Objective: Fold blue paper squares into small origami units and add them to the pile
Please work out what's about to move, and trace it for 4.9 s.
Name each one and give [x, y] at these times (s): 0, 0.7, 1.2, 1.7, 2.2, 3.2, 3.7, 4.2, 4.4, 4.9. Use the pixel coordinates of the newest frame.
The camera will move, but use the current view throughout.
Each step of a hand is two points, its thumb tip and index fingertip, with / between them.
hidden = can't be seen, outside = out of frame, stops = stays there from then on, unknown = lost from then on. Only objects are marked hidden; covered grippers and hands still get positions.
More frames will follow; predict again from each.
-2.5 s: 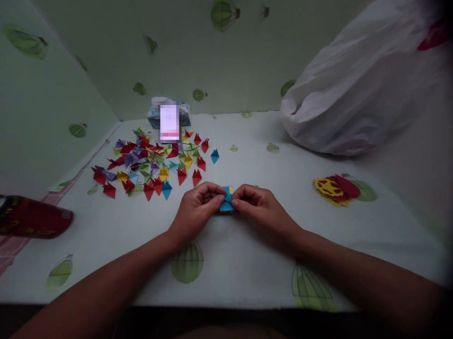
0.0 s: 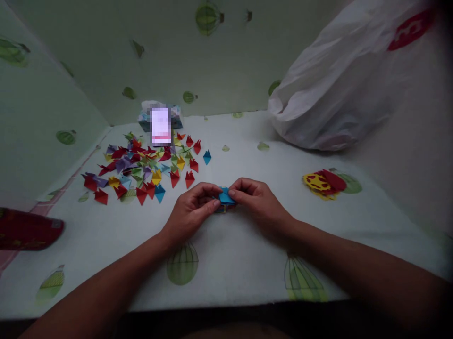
left hand: [225, 202]/[222, 195] [225, 200]/[220, 200] [225, 197]/[218, 199] [222, 195]/[215, 199] [220, 195]/[212, 189] [224, 200]/[214, 193] [224, 200]/[218, 197] [221, 196]/[216, 196] [220, 194]/[213, 196] [226, 202]/[216, 202]
right hand: [226, 192]/[233, 198] [224, 195]/[231, 201] [223, 196]/[231, 202] [221, 199]/[227, 201] [220, 199]/[227, 199] [222, 199]/[229, 203] [223, 199]/[230, 203] [224, 193]/[225, 200] [220, 201]/[224, 197] [225, 199]/[227, 195]

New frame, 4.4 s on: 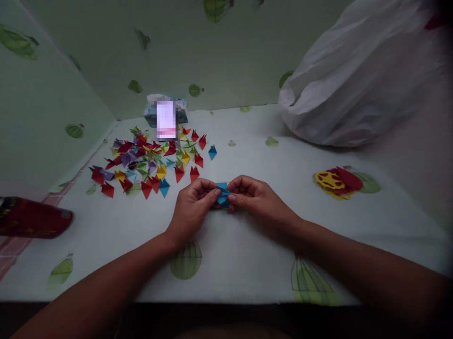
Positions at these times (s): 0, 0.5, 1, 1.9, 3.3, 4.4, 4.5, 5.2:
folded blue origami paper: [223, 195] [229, 198] [228, 197] [231, 199] [232, 201] [223, 190] [223, 190] [228, 191]
left hand: [225, 189]/[218, 191] [231, 198]/[221, 198] [231, 196]/[221, 199] [234, 197]/[226, 201] [234, 198]/[229, 203] [226, 193]/[217, 187] [224, 193]/[216, 186] [227, 197]/[223, 196]
right hand: [226, 196]/[229, 193] [230, 195]/[233, 191] [228, 195]/[233, 198] [227, 194]/[233, 201] [228, 195]/[234, 203] [228, 191]/[234, 197] [226, 194]/[229, 197] [230, 189]/[237, 194]

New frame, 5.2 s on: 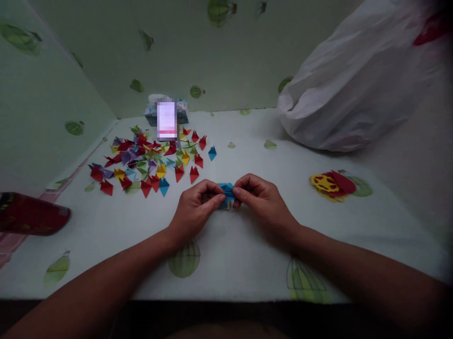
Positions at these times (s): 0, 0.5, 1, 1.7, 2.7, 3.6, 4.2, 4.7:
right hand: [230, 189]/[236, 194] [230, 192]/[234, 196] [230, 193]/[235, 198] [230, 191]/[236, 197] [230, 190]/[235, 199] [228, 193]/[234, 202] [228, 195]/[233, 198] [226, 198]/[233, 195]

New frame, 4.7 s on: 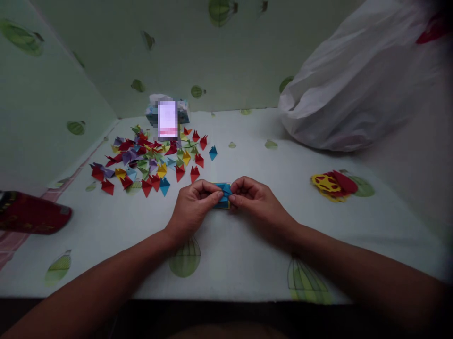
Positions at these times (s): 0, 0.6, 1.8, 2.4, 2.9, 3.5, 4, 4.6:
left hand: [225, 193]/[219, 193] [226, 192]/[211, 188] [230, 198]/[221, 191] [226, 194]/[215, 184] [224, 192]/[213, 186] [221, 191]/[209, 185] [228, 194]/[216, 182] [226, 191]/[216, 185]
right hand: [226, 197]/[233, 194] [228, 195]/[236, 189] [229, 198]/[234, 202] [228, 198]/[232, 203] [226, 198]/[232, 189] [230, 186]/[232, 202] [227, 196]/[234, 207] [227, 191]/[235, 198]

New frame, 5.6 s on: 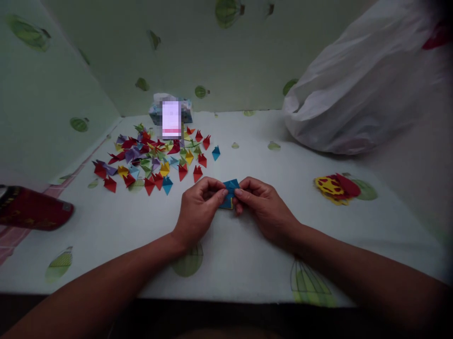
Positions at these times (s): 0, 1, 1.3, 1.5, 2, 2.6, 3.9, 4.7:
left hand: [228, 190]/[224, 192] [229, 191]/[222, 194] [229, 192]/[222, 195] [231, 191]/[224, 193] [233, 192]/[219, 184] [233, 192]/[226, 199] [234, 192]/[226, 187] [233, 196]/[227, 191]
right hand: [234, 190]/[239, 198] [231, 192]/[238, 199] [229, 194]/[234, 201] [230, 193]/[235, 202] [230, 194]/[235, 200] [230, 194]/[236, 202] [232, 196]/[236, 199] [234, 199]/[236, 199]

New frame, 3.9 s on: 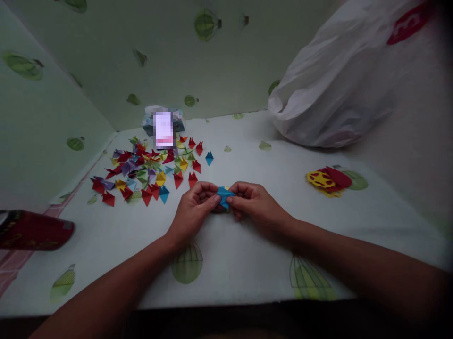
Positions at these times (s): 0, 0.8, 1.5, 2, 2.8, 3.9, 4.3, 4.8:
left hand: [226, 196]/[219, 192] [225, 199]/[220, 195] [223, 201]/[220, 200] [224, 203]/[224, 201] [220, 204]/[222, 203] [227, 198]/[223, 207] [225, 196]/[224, 204] [229, 203]/[218, 213]

